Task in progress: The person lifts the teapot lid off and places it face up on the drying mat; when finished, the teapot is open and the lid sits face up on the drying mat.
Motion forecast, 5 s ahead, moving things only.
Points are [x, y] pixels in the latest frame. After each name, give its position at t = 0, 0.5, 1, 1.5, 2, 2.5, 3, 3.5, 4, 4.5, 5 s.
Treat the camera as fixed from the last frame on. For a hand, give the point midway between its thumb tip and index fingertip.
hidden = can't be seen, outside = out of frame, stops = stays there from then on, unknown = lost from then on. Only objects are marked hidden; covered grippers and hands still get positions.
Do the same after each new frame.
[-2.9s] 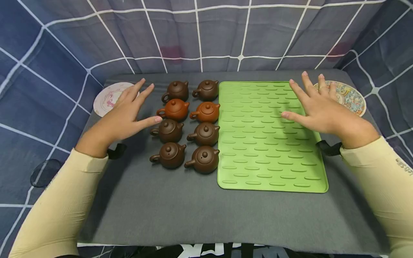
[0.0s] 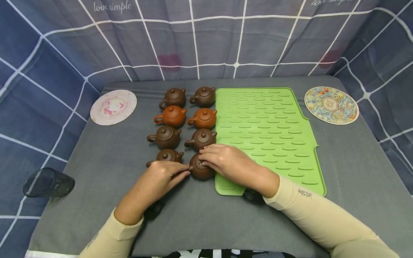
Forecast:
brown clay teapot lid: [202, 162] [202, 160] [226, 148] [265, 140] [301, 141] [300, 159] [296, 167] stops
right hand: [200, 162] [202, 159] [226, 147] [268, 138] [299, 143] [300, 161] [296, 169] [294, 170] [296, 169] [299, 168] [301, 163]

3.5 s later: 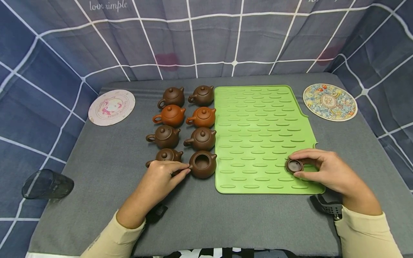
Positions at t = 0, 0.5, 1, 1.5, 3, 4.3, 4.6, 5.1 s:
brown clay teapot lid: [203, 135] [203, 135] [203, 135] [203, 135] [203, 135] [203, 136] [204, 136] [241, 126]
left hand: [188, 169] [188, 170] [188, 170] [188, 170] [187, 141] stops
right hand: [293, 167] [296, 166] [299, 165] [300, 161] [202, 134] [197, 135] [201, 136] [241, 123]

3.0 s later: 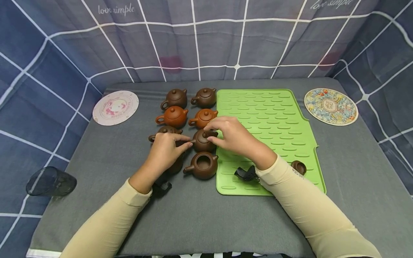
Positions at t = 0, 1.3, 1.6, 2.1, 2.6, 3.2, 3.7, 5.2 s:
brown clay teapot lid: [205, 137] [205, 137] [207, 137] [243, 128] [290, 127] [295, 139] [290, 144] [293, 144]
right hand: [204, 135] [199, 136] [204, 136] [243, 124] [288, 125] [292, 140] [288, 145] [298, 141]

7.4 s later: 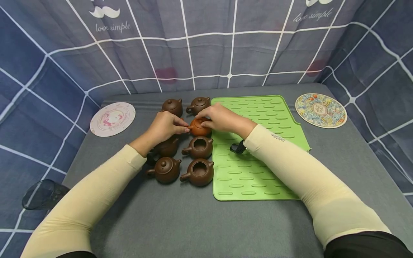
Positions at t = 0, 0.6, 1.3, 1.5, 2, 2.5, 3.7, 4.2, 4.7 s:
orange clay teapot lid: [201, 123] [201, 123] [201, 122] [202, 121] [219, 111] [259, 107] [277, 126] stops
right hand: [196, 122] [196, 121] [197, 119] [199, 118] [220, 108] [257, 107] [277, 126] [277, 119] [258, 108]

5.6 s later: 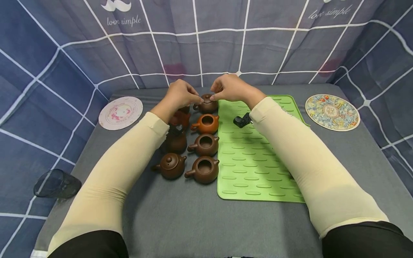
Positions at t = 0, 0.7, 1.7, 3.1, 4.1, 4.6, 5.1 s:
dark brown clay teapot lid: [207, 99] [208, 99] [207, 100] [271, 92] [283, 108] stops
right hand: [211, 94] [206, 93] [203, 96] [270, 90] [280, 107] [280, 108] [287, 102]

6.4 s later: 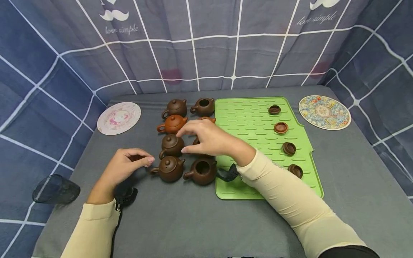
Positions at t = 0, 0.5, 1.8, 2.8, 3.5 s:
brown clay teapot lid: [168, 164] [168, 164] [167, 165] [219, 141] [252, 159]
left hand: [150, 160] [151, 169] stops
right hand: [178, 144] [160, 165] [158, 166] [219, 138] [243, 163]

